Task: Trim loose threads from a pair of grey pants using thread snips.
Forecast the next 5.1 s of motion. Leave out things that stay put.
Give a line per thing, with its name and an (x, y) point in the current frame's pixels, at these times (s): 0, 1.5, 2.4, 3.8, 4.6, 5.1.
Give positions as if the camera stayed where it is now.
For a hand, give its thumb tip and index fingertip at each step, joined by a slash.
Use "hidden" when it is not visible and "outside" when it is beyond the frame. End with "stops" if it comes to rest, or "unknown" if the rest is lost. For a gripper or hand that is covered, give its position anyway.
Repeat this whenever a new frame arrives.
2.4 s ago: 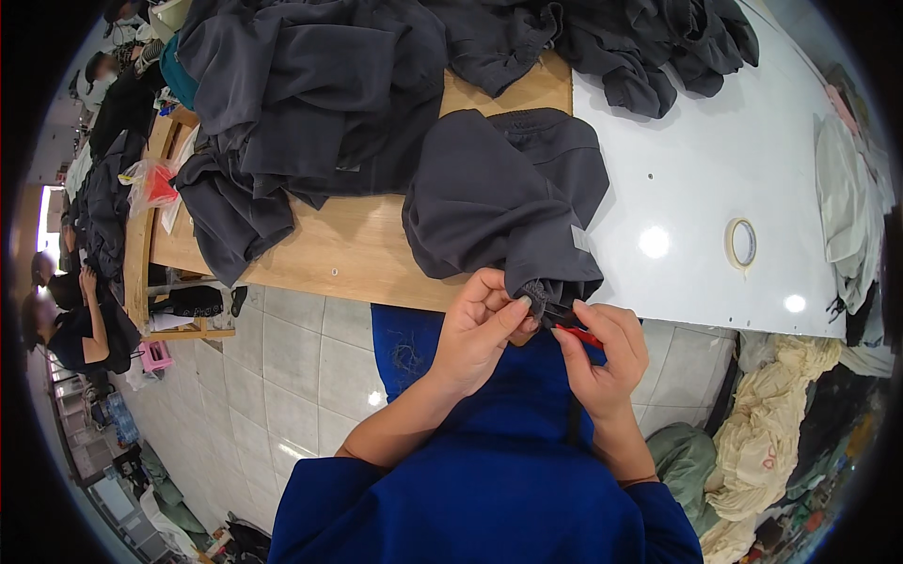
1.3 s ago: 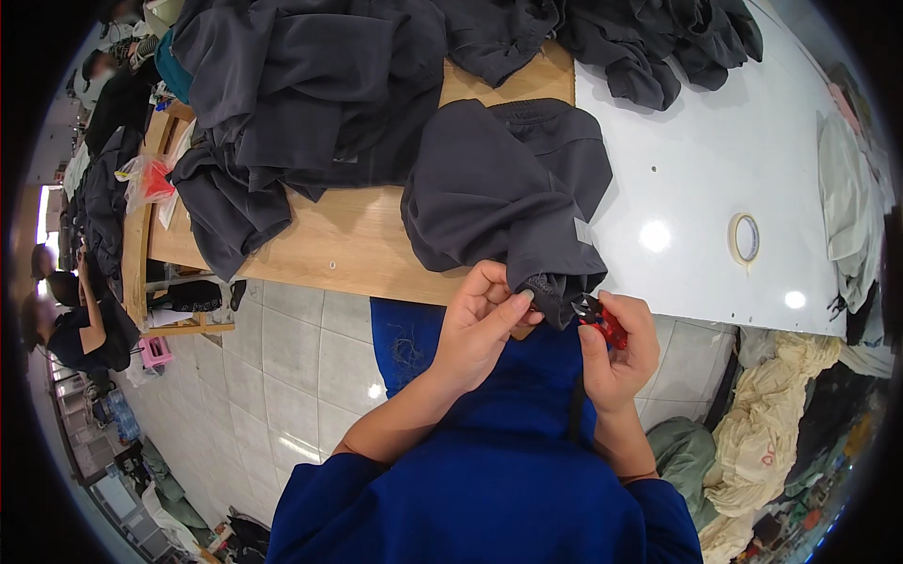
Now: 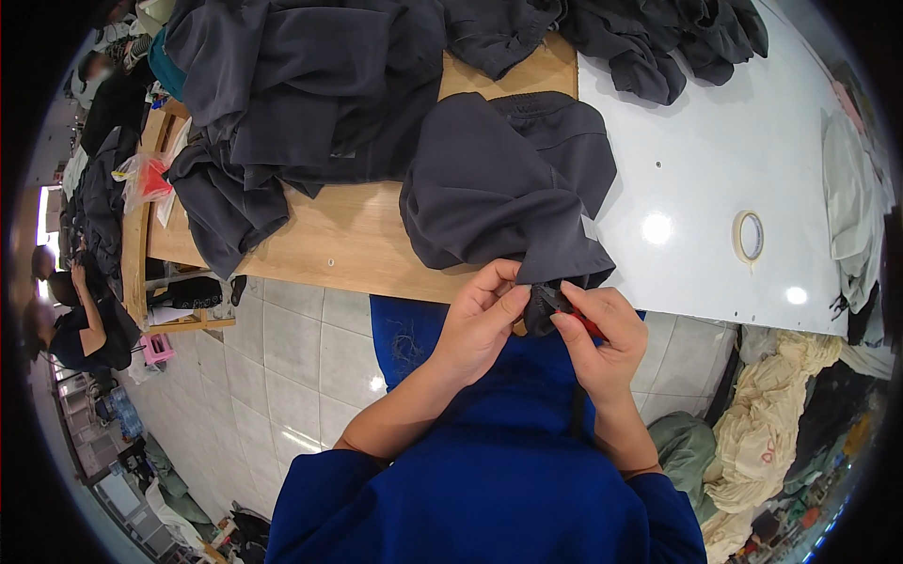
grey pants: (508, 186) (508, 189) (508, 185) (514, 206) stops
red thread snips: (584, 323) (579, 323) (581, 334) (600, 298) (594, 337) (593, 324)
left hand: (521, 289)/(534, 275) (519, 294)/(518, 290) (530, 303)/(516, 253) (558, 303)/(554, 276) (519, 277)/(531, 270) (530, 295)/(540, 281)
right hand: (554, 317)/(566, 286) (554, 316)/(570, 282) (555, 327)/(555, 306) (568, 290)/(568, 269) (575, 361)/(571, 308) (565, 323)/(576, 298)

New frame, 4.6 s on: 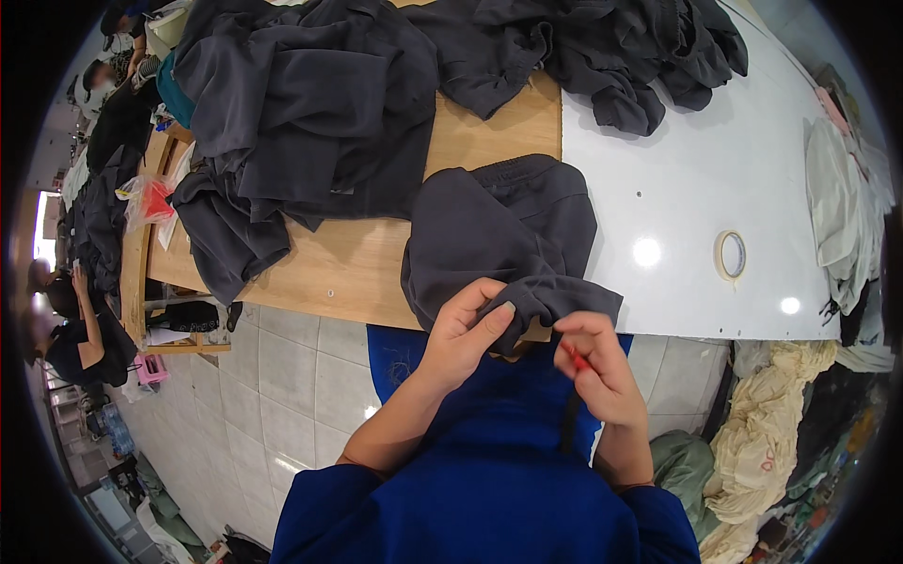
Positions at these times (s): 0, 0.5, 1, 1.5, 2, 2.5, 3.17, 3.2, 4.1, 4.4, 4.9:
grey pants: (501, 243) (499, 245) (499, 246) (499, 246) (499, 243) (424, 209) (442, 219) (441, 220) (488, 234) stops
red thread snips: (577, 360) (576, 347) (573, 348) (576, 347) (587, 335) (645, 320) (545, 289) (536, 286) (593, 297) (582, 296) (558, 308)
left hand: (507, 307)/(518, 300) (517, 323)/(526, 310) (520, 327)/(531, 315) (524, 328)/(532, 317) (524, 326)/(535, 315) (275, 239)/(263, 218) (402, 285)/(368, 240) (399, 287)/(370, 248) (409, 252)/(407, 239) (440, 256)/(419, 256) (401, 232)/(427, 223)
right hand: (561, 382)/(555, 334) (551, 347)/(559, 324) (551, 347)/(559, 327) (551, 344)/(562, 323) (544, 337)/(548, 321) (648, 299)/(631, 285) (544, 284)/(544, 276) (542, 284)/(543, 275) (577, 282)/(571, 265) (567, 288)/(559, 266) (540, 308)/(536, 294)

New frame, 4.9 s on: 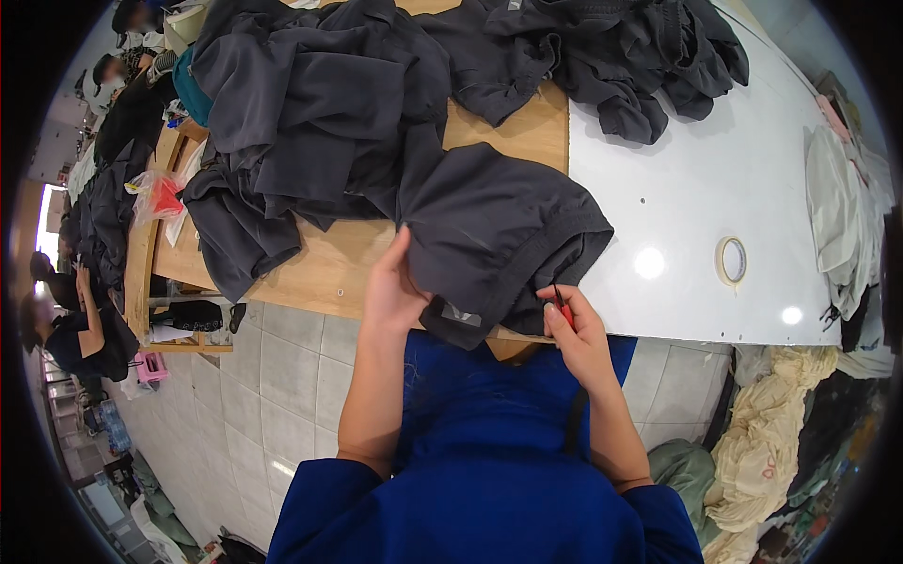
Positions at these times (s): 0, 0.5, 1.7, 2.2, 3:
grey pants: (497, 233) (489, 231) (492, 254) stops
red thread snips: (564, 310) (533, 314) (552, 325) (548, 328) (545, 320)
left hand: (413, 233)/(438, 226) (384, 255)/(415, 238) (489, 297)/(486, 260) (491, 291)/(491, 257) (493, 285)/(492, 252)
right hand: (547, 310)/(543, 296) (513, 313)/(510, 290) (537, 333)/(532, 311) (535, 333)/(532, 311) (535, 326)/(537, 307)

